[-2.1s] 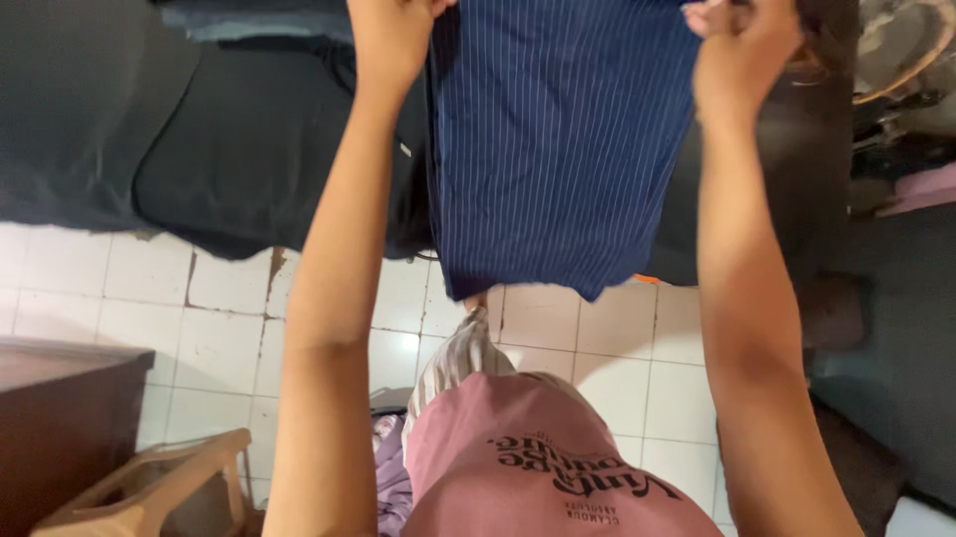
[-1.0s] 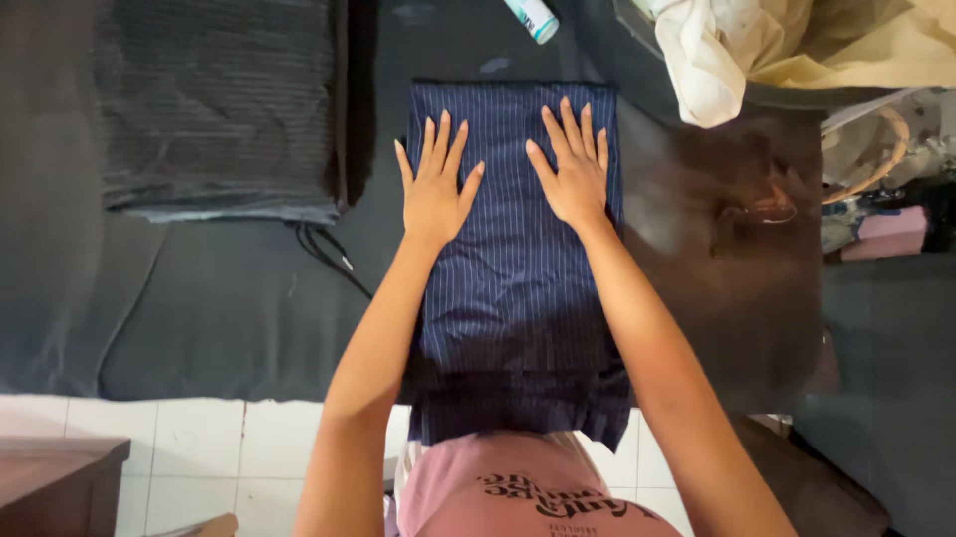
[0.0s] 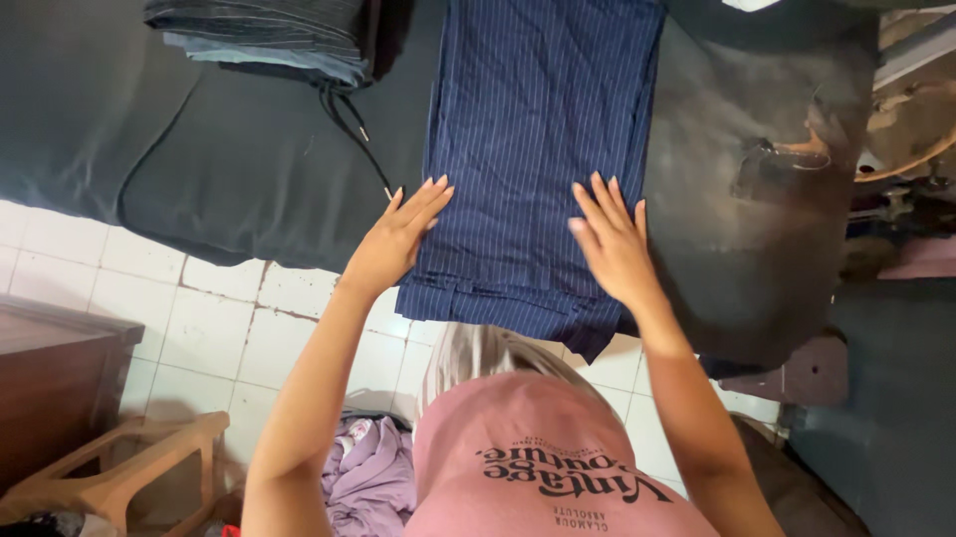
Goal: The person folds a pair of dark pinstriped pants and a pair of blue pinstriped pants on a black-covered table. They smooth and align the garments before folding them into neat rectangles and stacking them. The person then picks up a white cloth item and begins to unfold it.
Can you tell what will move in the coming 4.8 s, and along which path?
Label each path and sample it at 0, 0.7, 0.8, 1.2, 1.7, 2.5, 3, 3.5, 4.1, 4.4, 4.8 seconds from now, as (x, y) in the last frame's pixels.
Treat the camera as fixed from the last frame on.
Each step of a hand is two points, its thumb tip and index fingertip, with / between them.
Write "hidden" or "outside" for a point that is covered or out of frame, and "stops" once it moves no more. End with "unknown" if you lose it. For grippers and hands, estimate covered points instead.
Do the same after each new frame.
blue pinstriped pants: (535, 172) (538, 163) (540, 167) (538, 196) (548, 168) (535, 167) (538, 175) (536, 172) (535, 179) (538, 175) (578, 50)
left hand: (420, 233)/(451, 191) (414, 229)/(470, 194) (413, 230)/(469, 205) (409, 238)/(439, 204) (461, 193)/(440, 211) (470, 149)/(468, 114) (498, 125)/(472, 82) (457, 93)/(428, 76) (462, 105)/(422, 102) (455, 96)/(444, 94) outside
right hand: (573, 226)/(578, 187) (645, 253)/(574, 229) (646, 260)/(573, 239) (655, 284)/(645, 259) (635, 162)/(628, 178) (605, 145)/(622, 107) (562, 140)/(581, 99) (626, 97)/(641, 88) (622, 114)/(649, 121) (624, 109)/(625, 113) (701, 90)/(729, 68)

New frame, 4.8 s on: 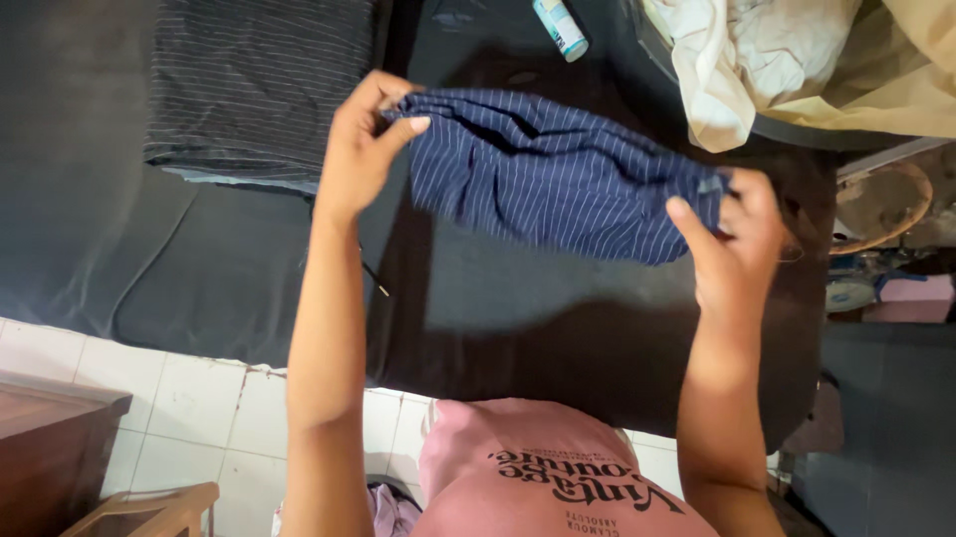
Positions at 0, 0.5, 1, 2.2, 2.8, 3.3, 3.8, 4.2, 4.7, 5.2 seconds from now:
blue pinstriped pants: (556, 176) (520, 208) (489, 200) (498, 209) (481, 210) (492, 194) (498, 195) (499, 190) (487, 192) (503, 196)
left hand: (428, 123)/(414, 106) (403, 129)/(402, 135) (519, 251)/(473, 215) (498, 336)/(511, 276) (438, 339)/(477, 316) (564, 268)/(536, 204) (568, 287)/(548, 217) (570, 280)/(551, 212) (553, 270)/(524, 220) (488, 244)/(452, 208)
right hand: (674, 210)/(698, 193) (512, 337)/(495, 325) (541, 245)/(549, 201) (520, 332)/(526, 286) (564, 328)/(520, 307) (571, 179)/(585, 131) (575, 126)/(578, 128) (550, 98)/(576, 86) (500, 145)/(511, 101) (438, 166)/(432, 123)

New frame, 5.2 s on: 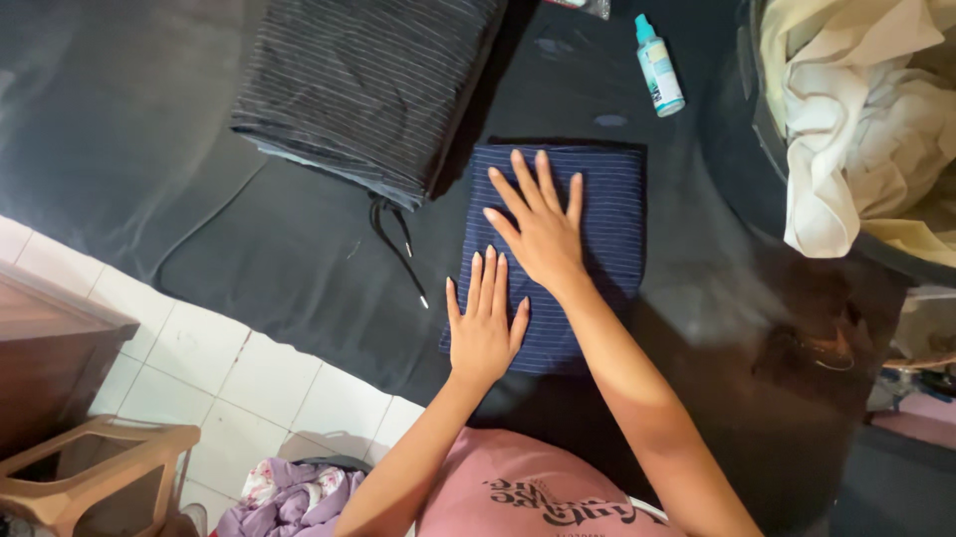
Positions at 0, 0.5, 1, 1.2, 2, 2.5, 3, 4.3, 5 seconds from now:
blue pinstriped pants: (550, 257) (541, 256) (531, 285) (523, 287) (528, 276) (530, 281) (546, 278) (397, 47) (418, 44)
left hand: (524, 300)/(497, 258) (518, 301)/(488, 258) (476, 314)/(454, 275) (450, 326)/(415, 285) (467, 292)/(439, 289) (468, 292)/(466, 269) (495, 276)/(468, 257) outside (335, 54)/outside
right hand: (492, 214)/(495, 171) (550, 288)/(568, 244) (597, 351)/(632, 316) (586, 361)/(609, 330) (590, 291)/(616, 273) (583, 309)/(584, 275) (612, 267)/(610, 256) (640, 18)/outside (515, 68)/(577, 25)

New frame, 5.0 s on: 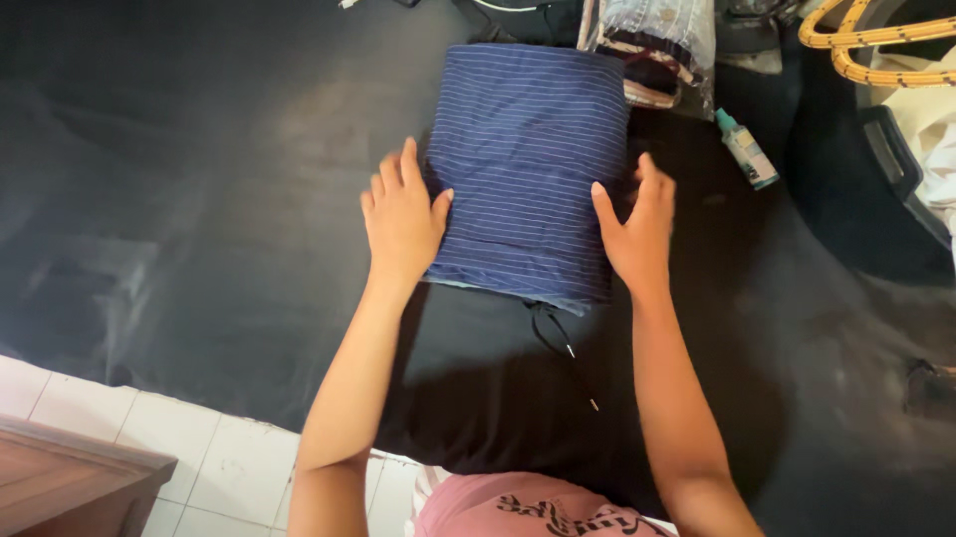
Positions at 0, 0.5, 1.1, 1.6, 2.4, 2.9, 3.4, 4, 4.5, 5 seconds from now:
blue pinstriped pants: (526, 175) (527, 170) (536, 171) (530, 175) (465, 160) stops
white pants: (938, 164) (938, 164) (938, 164) (938, 164) (938, 164) (938, 164) (938, 164) outside outside (912, 335)
left hand: (447, 185)/(410, 138) (527, 162)/(502, 115) (533, 164)/(513, 116) (470, 160)/(463, 121) (448, 259)/(409, 215) (629, 346)/(618, 289) (850, 321)/(846, 254) (842, 257)/(890, 240) (831, 350)/(848, 298) (771, 429)/(820, 416)
right hand: (595, 185)/(644, 150) (538, 197)/(580, 154) (558, 172)/(584, 131) (560, 191)/(599, 144) (528, 303)/(570, 266) (636, 347)/(668, 301) (865, 323)/(917, 277) (914, 241)/outside (896, 341)/(891, 301) (812, 455)/(811, 430)

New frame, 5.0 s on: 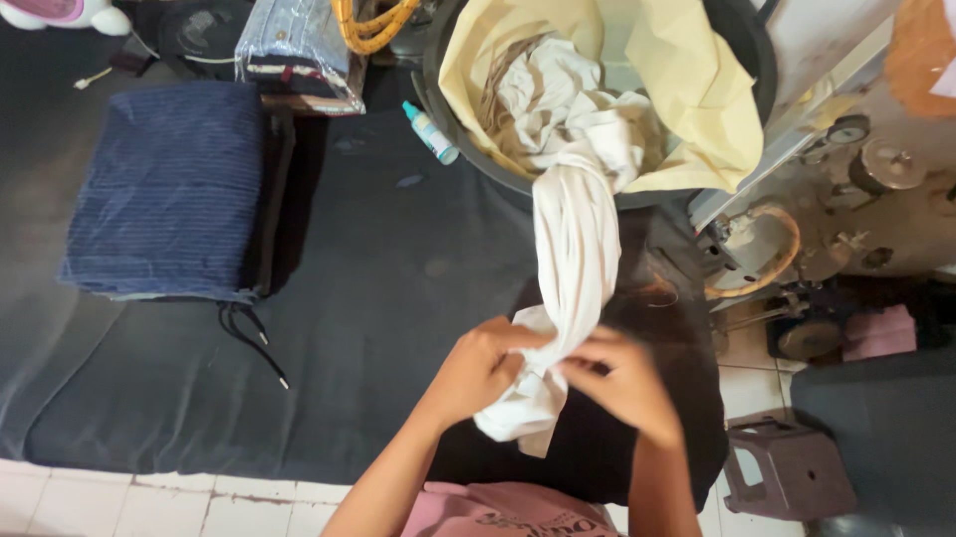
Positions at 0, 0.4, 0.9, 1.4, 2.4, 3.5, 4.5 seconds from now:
white pants: (572, 246) (545, 290) (531, 324) (510, 311) (490, 323) (471, 367) (429, 361)
left hand: (509, 360)/(544, 335) (465, 452)/(509, 434) (337, 392)/(345, 364) (393, 379)/(405, 353) (359, 349)/(371, 322) (408, 361)/(337, 316) (445, 456)/(395, 349)
right hand: (563, 367)/(558, 346) (558, 306)/(605, 249) (540, 447)/(522, 454) (550, 265)/(588, 205) (511, 288)/(522, 236) (515, 386)/(531, 314) (511, 407)/(505, 351)

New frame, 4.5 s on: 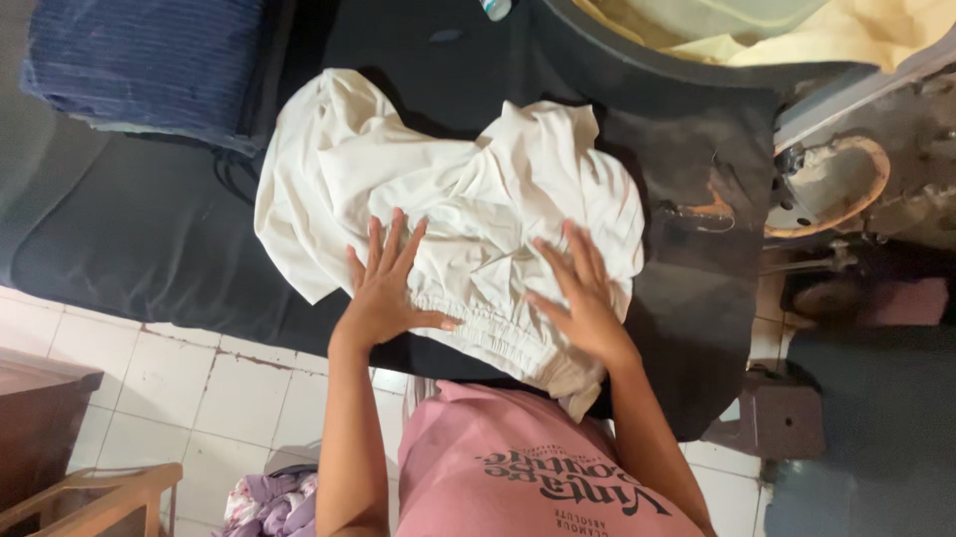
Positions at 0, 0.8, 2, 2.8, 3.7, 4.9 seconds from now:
white pants: (463, 231) (480, 216) (473, 244) (469, 248) (458, 250) (453, 237)
left hand: (453, 335)/(421, 219) (411, 253)/(425, 262) (539, 313)/(528, 264) (488, 317)/(505, 260) (506, 213)/(507, 207) (533, 269)/(536, 250)
right hand: (527, 302)/(536, 244) (585, 291)/(585, 228) (561, 306)/(571, 263) (636, 295)/(644, 227) (546, 274)/(556, 267) (550, 253)/(559, 237)

